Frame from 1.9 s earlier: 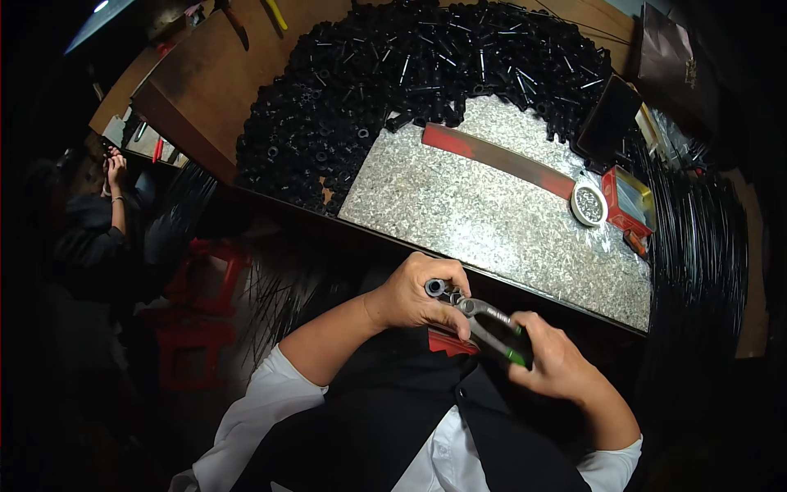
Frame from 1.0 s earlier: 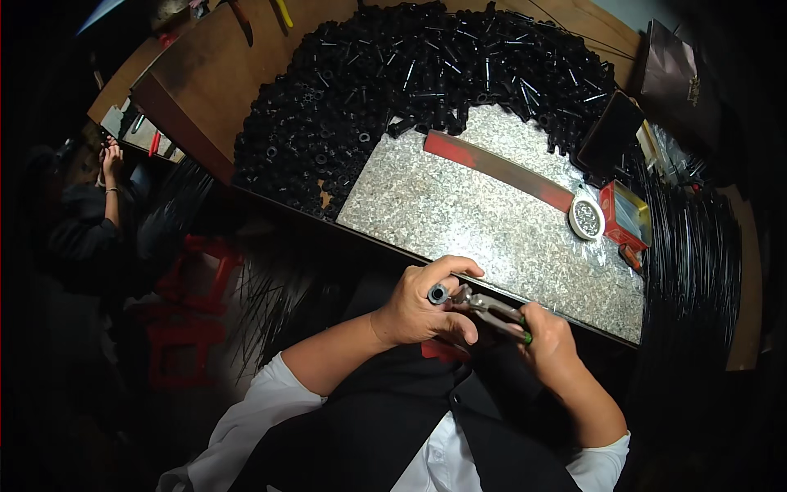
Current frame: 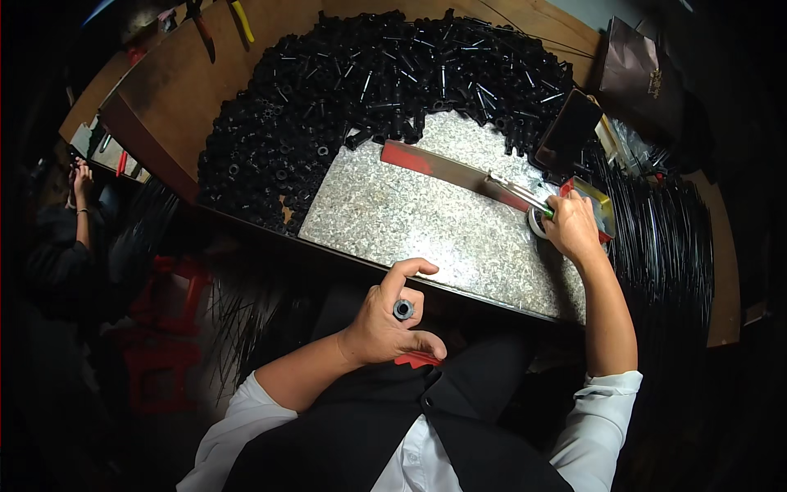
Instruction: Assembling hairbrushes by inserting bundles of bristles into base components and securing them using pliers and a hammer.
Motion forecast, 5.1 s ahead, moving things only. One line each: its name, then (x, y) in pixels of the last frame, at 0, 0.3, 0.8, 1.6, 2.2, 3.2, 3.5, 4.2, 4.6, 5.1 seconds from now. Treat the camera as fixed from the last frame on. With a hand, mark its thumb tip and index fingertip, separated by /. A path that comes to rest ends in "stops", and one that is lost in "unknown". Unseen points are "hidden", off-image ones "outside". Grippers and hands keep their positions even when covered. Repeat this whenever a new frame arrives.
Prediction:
green-handled pliers: (521, 194) (547, 192) (510, 300) (501, 318) (507, 319) (506, 327) (509, 329) (512, 334) (516, 327) (513, 325)
left hand: (444, 365)/(430, 271) (446, 356)/(429, 262) (449, 354)/(426, 262) (450, 354)/(425, 257) (440, 360)/(423, 256) (444, 356)/(421, 255) (450, 354)/(425, 258) (452, 352)/(425, 260) stops
right hand: (548, 220)/(552, 214) (545, 215)/(544, 211) (427, 309)/(427, 301) (417, 309)/(417, 304) (418, 308)/(417, 304) (413, 307)/(419, 303) (416, 310)/(421, 306) stops

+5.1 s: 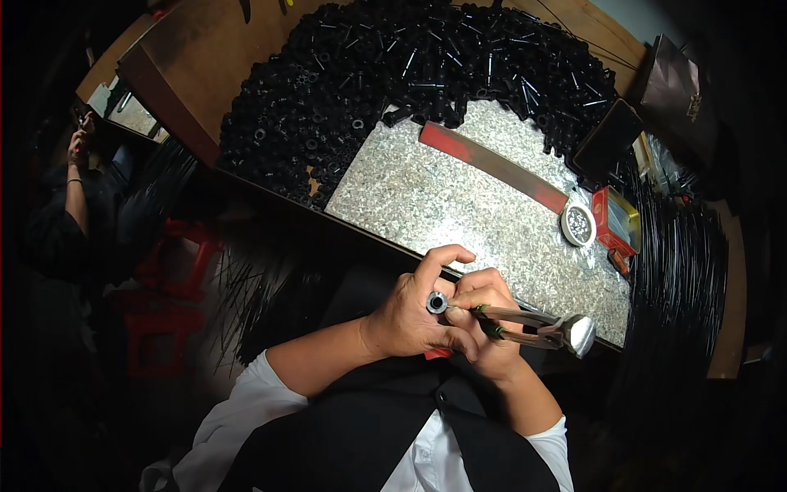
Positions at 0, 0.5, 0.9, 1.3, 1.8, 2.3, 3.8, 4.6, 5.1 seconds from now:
green-handled pliers: (534, 328) (528, 352) (491, 270) (469, 318) (485, 318) (477, 312) (530, 268) stops
black tubular base with attached rods: (437, 303) (443, 304) (434, 294) (416, 280) (432, 292) (425, 286) hidden hidden hidden
bundle of thin black rods: hidden hidden hidden hidden hidden hidden hidden (662, 317) (714, 284)
left hand: (480, 354)/(468, 255) (485, 349)/(470, 256) (471, 355)/(468, 248) (458, 344)/(452, 242) (477, 346)/(465, 253) (471, 343)/(456, 245) unknown
right hand: (448, 307)/(452, 303) (452, 319)/(462, 305) (452, 315)/(465, 296) (508, 344)/(500, 293) (533, 331)/(521, 294) (526, 334)/(517, 293) (644, 324)/(654, 326) (649, 326)/(657, 328) (704, 291)/(708, 297)

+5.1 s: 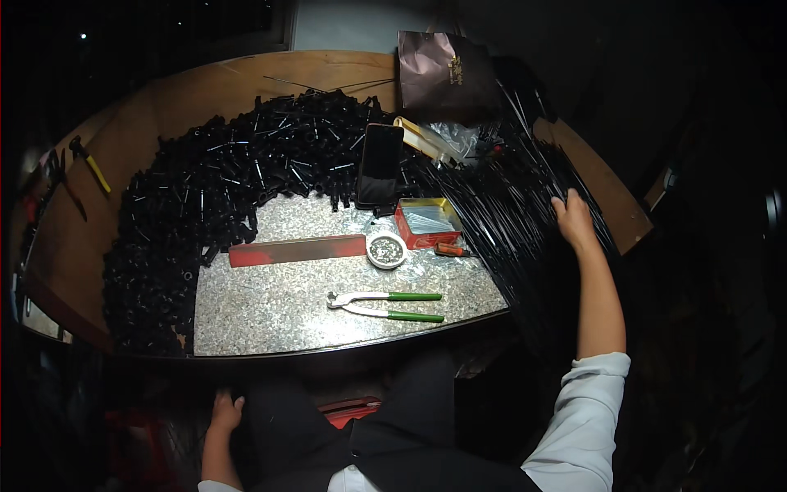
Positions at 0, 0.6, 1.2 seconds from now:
bundle of thin black rods: (559, 191) (585, 175) (616, 151)
right hand: (554, 204)/(563, 203) (578, 178)/(580, 175) (623, 162)/(624, 165)

